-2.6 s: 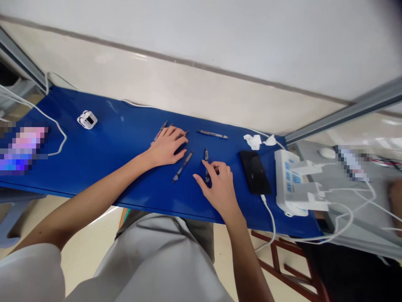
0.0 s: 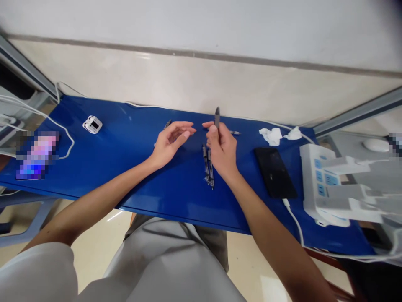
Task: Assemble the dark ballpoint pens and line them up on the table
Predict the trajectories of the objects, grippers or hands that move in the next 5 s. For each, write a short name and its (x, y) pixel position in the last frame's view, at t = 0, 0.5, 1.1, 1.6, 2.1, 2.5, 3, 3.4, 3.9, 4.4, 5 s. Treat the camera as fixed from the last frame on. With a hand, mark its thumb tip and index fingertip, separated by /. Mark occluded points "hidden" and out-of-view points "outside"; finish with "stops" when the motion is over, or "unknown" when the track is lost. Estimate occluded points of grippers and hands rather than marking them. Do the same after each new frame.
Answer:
dark ballpoint pen with red refill: (217, 124) (196, 139) (197, 137) (194, 135) (192, 136) (191, 136) (190, 134) (187, 130) stops
left hand: (192, 133)/(195, 126) (191, 131)/(198, 129) (194, 134)/(195, 127) (193, 131)/(187, 131) (192, 131)/(186, 131) (190, 129)/(180, 135) (188, 127)/(182, 133) (176, 112)/(175, 121) (176, 113)/(178, 119) (177, 113)/(179, 118) (184, 120)/(180, 122)
right hand: (213, 126)/(204, 126) (193, 141)/(187, 139) (192, 140)/(193, 140) (192, 141)/(192, 138) (193, 140)/(193, 143) (192, 140)/(195, 144) (195, 139)/(191, 140) (195, 138)/(191, 135) (196, 137)/(188, 128) (196, 138)/(188, 128) (195, 139)/(189, 132)

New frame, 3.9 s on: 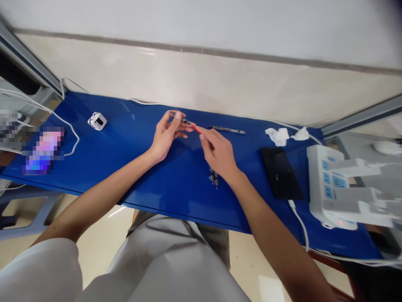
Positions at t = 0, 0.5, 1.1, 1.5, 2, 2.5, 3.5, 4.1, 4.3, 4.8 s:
dark ballpoint pen with red refill: (192, 126) (191, 126) (191, 127) (195, 131) (188, 126) (198, 135) (197, 133) (197, 132) stops
left hand: (183, 111)/(183, 117) (184, 111)/(185, 116) (191, 118)/(186, 120) (195, 126)/(193, 127) (186, 115)/(184, 118) (202, 136)/(199, 132) (201, 135)/(198, 132) (200, 132)/(197, 130) stops
right hand: (202, 136)/(194, 126) (202, 137)/(193, 126) (201, 138)/(194, 130) (199, 138)/(197, 137) (199, 137)/(200, 138) (197, 140)/(205, 137) (199, 138)/(200, 138) (200, 136)/(198, 134) (199, 136)/(203, 135) (201, 136)/(198, 136)

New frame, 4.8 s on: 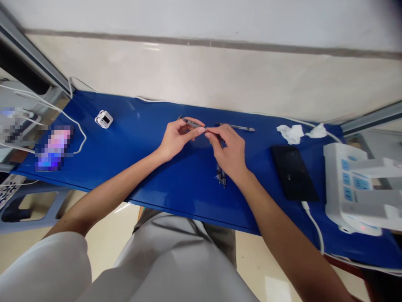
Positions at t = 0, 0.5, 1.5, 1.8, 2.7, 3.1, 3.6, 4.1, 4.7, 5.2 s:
dark ballpoint pen with red refill: (203, 128) (206, 129) (219, 130) (222, 132) (248, 133) (251, 138) (247, 131) (230, 168) (232, 173) (232, 173)
dark ballpoint pen: (237, 128) (237, 128) (237, 128) (237, 128) (237, 128) (237, 128) (237, 128) (237, 128) (233, 126) (213, 118)
left hand: (206, 129)/(204, 127) (207, 128)/(203, 126) (211, 139)/(208, 135) (214, 141)/(208, 140) (198, 115)/(201, 123) (191, 108)/(194, 117) (186, 127)/(188, 122) (182, 126)/(187, 121) (176, 127)/(188, 119) (194, 122)/(194, 105)
right hand: (209, 133)/(205, 133) (208, 134)/(206, 134) (226, 121)/(221, 128) (225, 122)/(223, 127) (278, 100)/(252, 122) (276, 111)/(262, 135) (290, 105)/(248, 119) (221, 174)/(228, 153) (236, 132)/(236, 124) (215, 125)/(215, 118)

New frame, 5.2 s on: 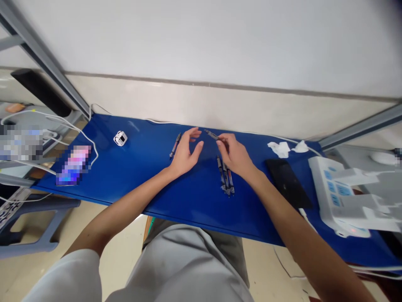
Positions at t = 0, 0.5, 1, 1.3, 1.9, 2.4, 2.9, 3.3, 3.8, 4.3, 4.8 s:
dark ballpoint pen: (217, 138) (212, 151) (212, 151) (210, 150) (210, 148) (210, 148) (207, 145) (202, 142) (206, 145) (211, 149) (211, 151)
left hand: (201, 142)/(201, 128) (209, 143)/(205, 145) (210, 145)/(205, 148) (211, 146)/(207, 147) (209, 142)/(200, 149) (208, 141)/(199, 148) (202, 137)/(199, 142) (190, 127)/(192, 133) (201, 135)/(201, 139) (212, 144)/(213, 145) (217, 155)/(214, 150)
right hand: (218, 144)/(217, 138) (211, 155)/(211, 157) (211, 154)/(212, 156) (212, 153)/(209, 151) (212, 152)/(211, 150) (212, 152)/(213, 153) (214, 151)/(212, 148) (218, 150)/(210, 144) (213, 152)/(213, 150) (212, 154)/(213, 151) (213, 155)/(213, 154)

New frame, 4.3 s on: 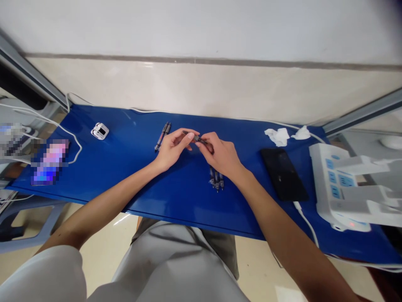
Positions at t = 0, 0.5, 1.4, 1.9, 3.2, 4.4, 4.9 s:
dark ballpoint pen: (197, 138) (196, 141) (197, 137) (196, 135) (210, 139) (213, 136) (244, 141)
left hand: (195, 133)/(199, 134) (201, 145)/(199, 140) (197, 139)/(195, 136) (195, 136)/(193, 131) (206, 153)/(201, 151) (209, 153)/(204, 152) (180, 132)/(180, 128)
right hand: (198, 144)/(201, 141) (199, 145)/(201, 144) (200, 142)/(199, 142) (206, 132)/(204, 142) (208, 133)/(210, 132) (214, 128)/(214, 132) (264, 114)/(259, 134)

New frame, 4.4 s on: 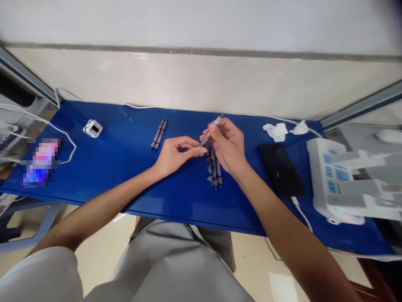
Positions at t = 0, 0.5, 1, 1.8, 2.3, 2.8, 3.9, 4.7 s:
dark ballpoint pen: (211, 132) (243, 137) (245, 136) (282, 164) (241, 172) (217, 168) (225, 177) (225, 177)
dark ballpoint pen: (161, 134) (161, 134) (161, 134) (158, 124) (170, 128) (185, 141) (195, 136) (192, 135)
left hand: (207, 150)/(202, 149) (177, 129)/(177, 124) (171, 127)/(172, 121) (169, 120)/(171, 116) (167, 111)/(168, 114) (181, 124)/(181, 125) (190, 130)/(188, 131) (188, 127)/(179, 135)
right hand: (212, 123)/(213, 128) (263, 109)/(257, 130) (271, 107)/(261, 130) (353, 131)/(310, 166) (241, 173)/(235, 166) (218, 167)/(218, 157) (196, 140)/(199, 145) (198, 139)/(197, 139)

